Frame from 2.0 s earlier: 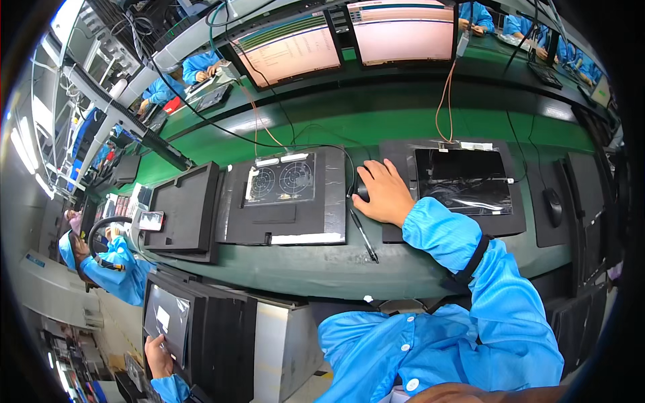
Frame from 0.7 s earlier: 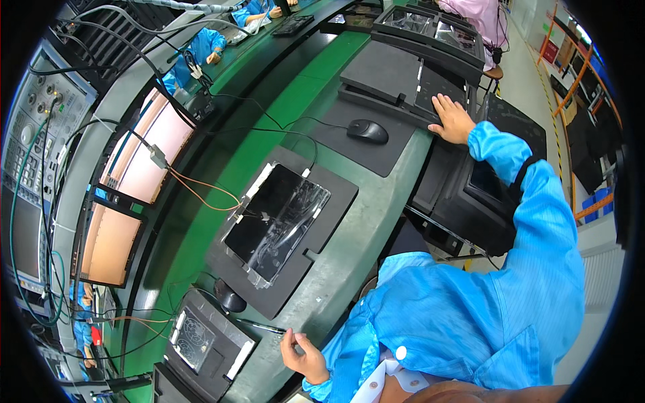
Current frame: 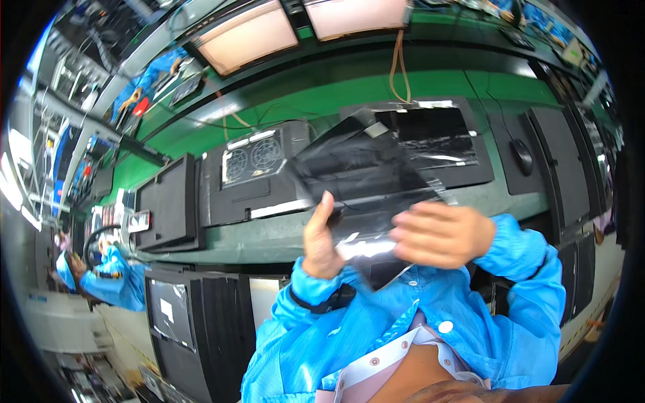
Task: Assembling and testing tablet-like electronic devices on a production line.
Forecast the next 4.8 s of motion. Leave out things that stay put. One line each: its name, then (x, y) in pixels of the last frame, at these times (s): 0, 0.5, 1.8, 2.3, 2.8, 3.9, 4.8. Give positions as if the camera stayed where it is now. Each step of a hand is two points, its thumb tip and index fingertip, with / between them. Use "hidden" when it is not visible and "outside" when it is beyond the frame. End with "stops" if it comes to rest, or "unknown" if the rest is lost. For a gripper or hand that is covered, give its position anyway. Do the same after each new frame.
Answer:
dark tablet in protective film: (368, 196) (272, 277) (304, 268) (269, 186) (261, 165) stops
thin black cable with plug: hidden (313, 126) (308, 173) (317, 136) (313, 146) stops
left hand: (321, 195)/(355, 189) (276, 300)/(271, 277) (304, 287)/(306, 280) (211, 198)/(183, 197) (258, 201)/(230, 181) (253, 199)/(222, 181) (435, 197)/(426, 163)
right hand: (415, 247)/(404, 236) (326, 154)/(323, 144) (323, 228)/(313, 228) (308, 154)/(305, 156) (294, 175)/(310, 163) (296, 188)/(307, 167) (477, 159)/(480, 152)

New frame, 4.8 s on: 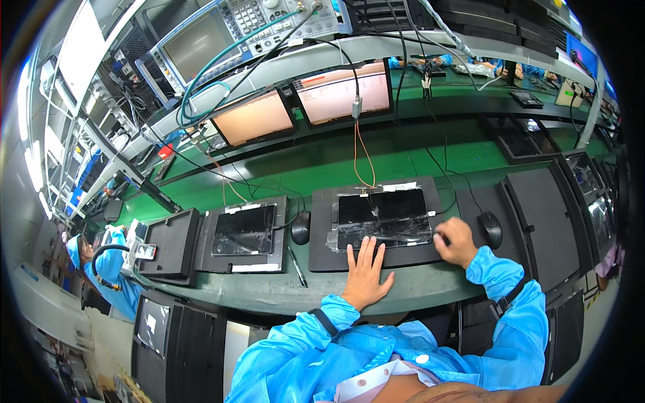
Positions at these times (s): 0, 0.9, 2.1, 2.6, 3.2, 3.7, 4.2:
black foam tray: (544, 224) (541, 213) (608, 222) hidden hidden hidden hidden
left hand: (392, 273)/(383, 243) (379, 272)/(372, 245) (327, 300)/(327, 293) (328, 287)/(326, 277) (319, 292)/(318, 282) (323, 293)/(320, 283) (335, 295)/(332, 282)
right hand: (436, 237)/(439, 230) (525, 243)/(546, 221) unknown

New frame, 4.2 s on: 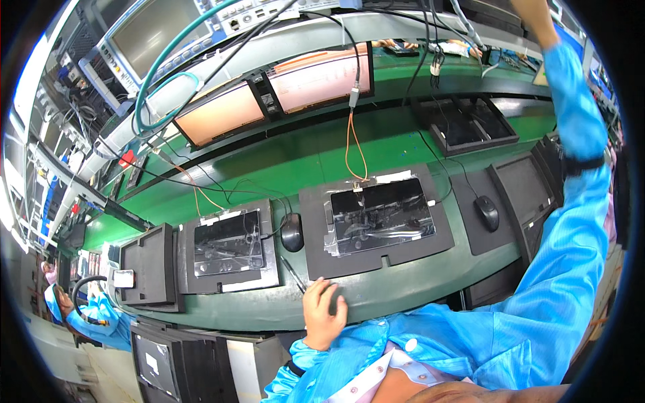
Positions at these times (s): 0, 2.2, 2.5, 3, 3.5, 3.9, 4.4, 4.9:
dark tablet in protective film: (382, 215) (381, 211) (379, 206) outside (164, 370) stops
black cable with white plug: (439, 200) (438, 194) (441, 177) (437, 191) (433, 207) (429, 221) stops
black wired computer mouse: (487, 213) hidden hidden hidden hidden (484, 211) (474, 207) (475, 207)
left hand: (338, 301)/(333, 288) (396, 251)/(383, 226) (382, 233)/(380, 215) outside (179, 369)/(163, 371) (261, 315)/(254, 305) (377, 305)/(379, 298) (375, 305)/(377, 299)

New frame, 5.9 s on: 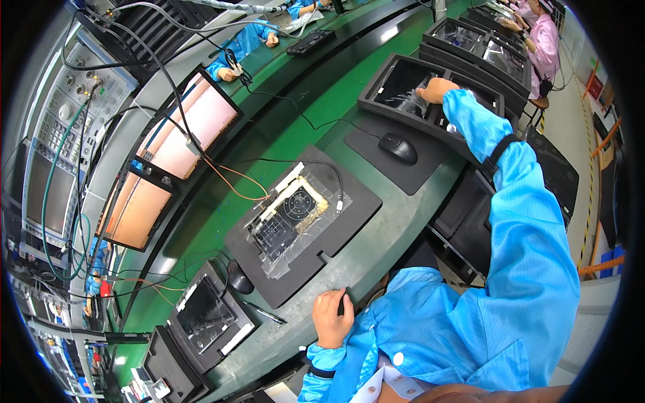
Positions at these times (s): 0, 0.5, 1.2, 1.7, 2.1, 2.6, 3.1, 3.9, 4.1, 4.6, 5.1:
dark tablet in protective film: (405, 88) (397, 75) (296, 286) (248, 306) (250, 304) (287, 241) (299, 215) (297, 206) (297, 206) hidden hidden
black pen: (264, 312) (264, 312) (264, 312) (264, 312) (264, 312) (264, 312) (264, 312) (277, 307) (281, 305) outside outside
black cable with white plug: (341, 198) (341, 198) (338, 201) (284, 281) (290, 281) (330, 194) (333, 172) hidden hidden hidden hidden
left hand: (345, 297)/(343, 290) (346, 297)/(342, 290) (298, 309)/(300, 287) (259, 327)/(255, 312) (261, 326)/(256, 310) (296, 242)/(302, 229) (332, 226)/(346, 223) (249, 364)/(238, 362) outside outside outside
right hand: (417, 88)/(430, 83) (420, 59)/(426, 65) (350, 203)/(338, 194) (294, 284)/(290, 275) (301, 281)/(298, 275) (356, 230)/(325, 193) (357, 203)/(334, 172) (273, 307)/(264, 300) (265, 306)/(259, 307) outside outside

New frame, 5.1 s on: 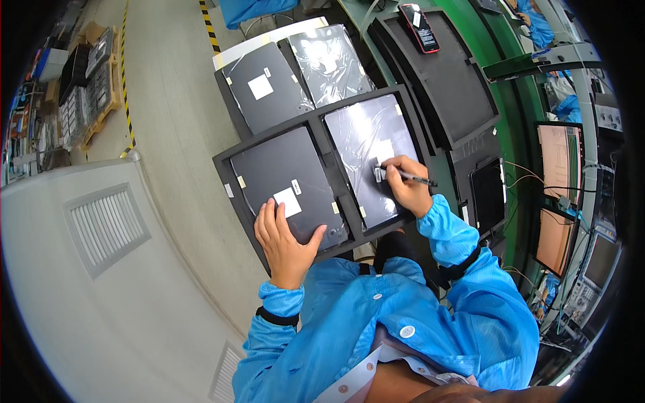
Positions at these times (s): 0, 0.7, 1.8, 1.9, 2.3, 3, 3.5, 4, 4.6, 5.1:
black pen: (409, 176) (350, 198) (443, 159) (437, 134) (377, 53) (383, 58) (377, 51) (374, 44) outside outside
short stack of black foam trays with tablets: (294, 77) (294, 77) (294, 77) (294, 77) (303, 85) (296, 91) (291, 84) (272, 51) (273, 46) (260, 45)
left hand: (319, 229)/(281, 203) (324, 228)/(286, 204) (209, 193)/(223, 192) (209, 170)/(222, 176) (245, 105)/(247, 111) (247, 111)/(247, 118) (243, 106)/(246, 110) (221, 73)/(230, 81) (241, 80)/(225, 85) (238, 82)/(225, 87)
right hand: (390, 167)/(386, 164) (329, 194)/(324, 188) (431, 141)/(436, 128) (422, 115)/(422, 105) (356, 54)/(380, 56) (370, 63)/(369, 74) (363, 54)/(359, 63) (355, 44)/(355, 54) outside outside

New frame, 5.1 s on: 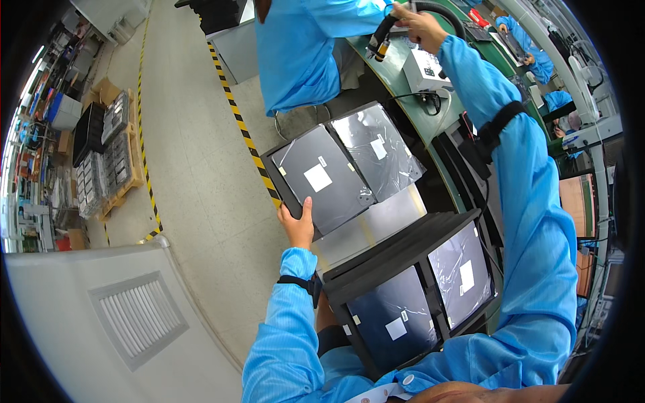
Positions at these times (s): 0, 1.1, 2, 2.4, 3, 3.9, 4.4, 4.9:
dark tablet in protective film: (393, 318) (387, 317) (379, 318) (364, 288) (323, 257) hidden hidden hidden
black pen: (411, 8) (496, 266) hidden hidden (384, 310) (456, 394) outside hidden
tall stack of black foam trays with tablets: (418, 290) (417, 291) (406, 291) (396, 265) (368, 231) hidden hidden hidden
short stack of black foam trays with tablets: (345, 168) (365, 168) (365, 168) (365, 168) (365, 168) hidden hidden hidden
black flexible hose with nozzle: (423, 7) hidden hidden hidden (502, 85) (502, 85) hidden hidden
left hand: (309, 198)/(287, 197) (319, 312)/(335, 308) (314, 311)/(321, 310) (319, 314)/(324, 312) (298, 302)/(299, 297) (470, 317)/(473, 313) (483, 321)/(483, 317) (512, 330)/(512, 324)
right hand: (393, 8)/(395, 18) (492, 273)/(490, 273) (396, 307)/(388, 306) (384, 293)/(377, 292) (380, 306)/(373, 307) (456, 392)/(451, 391) unknown

